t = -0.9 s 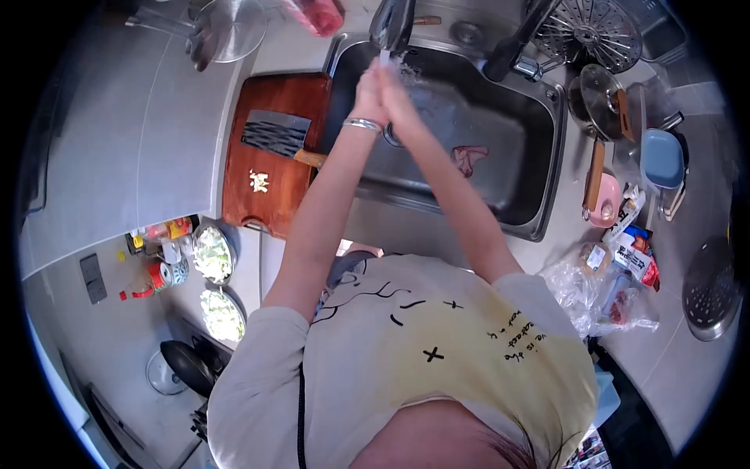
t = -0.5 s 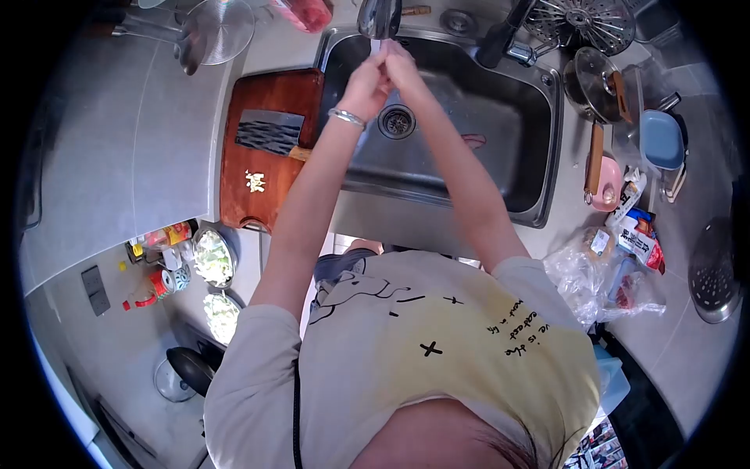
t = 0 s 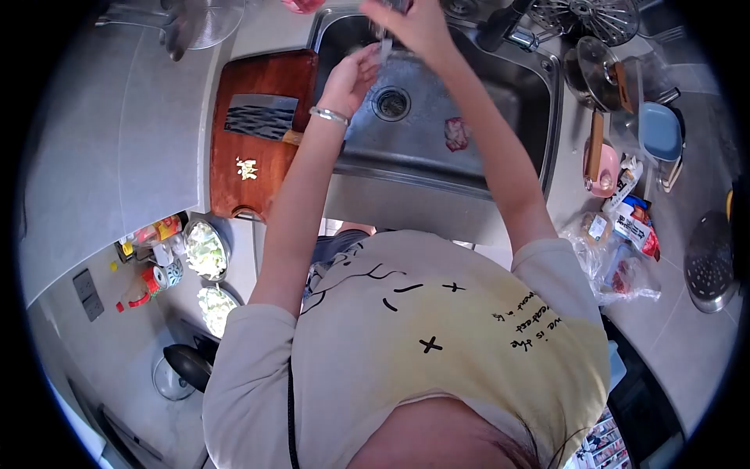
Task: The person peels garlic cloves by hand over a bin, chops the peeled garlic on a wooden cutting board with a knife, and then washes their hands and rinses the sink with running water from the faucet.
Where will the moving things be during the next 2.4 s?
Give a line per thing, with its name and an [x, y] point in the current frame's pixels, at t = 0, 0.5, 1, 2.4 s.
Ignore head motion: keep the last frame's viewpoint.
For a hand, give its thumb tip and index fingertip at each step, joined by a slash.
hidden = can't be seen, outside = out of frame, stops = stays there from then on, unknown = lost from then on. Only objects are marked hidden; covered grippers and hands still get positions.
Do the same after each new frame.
pull-out faucet spray head: [388, 12] [437, 27] [487, 49] [449, 83]
pink raw meat scrap: [456, 134] [456, 134] [456, 134] [380, 113]
left hand: [366, 49]/[377, 47] [361, 82]/[361, 75] [432, 131]/[430, 123] [395, 131]/[387, 118]
right hand: [362, 15]/outside [424, 34]/[437, 25] [480, 59]/[495, 46] [436, 99]/[442, 85]

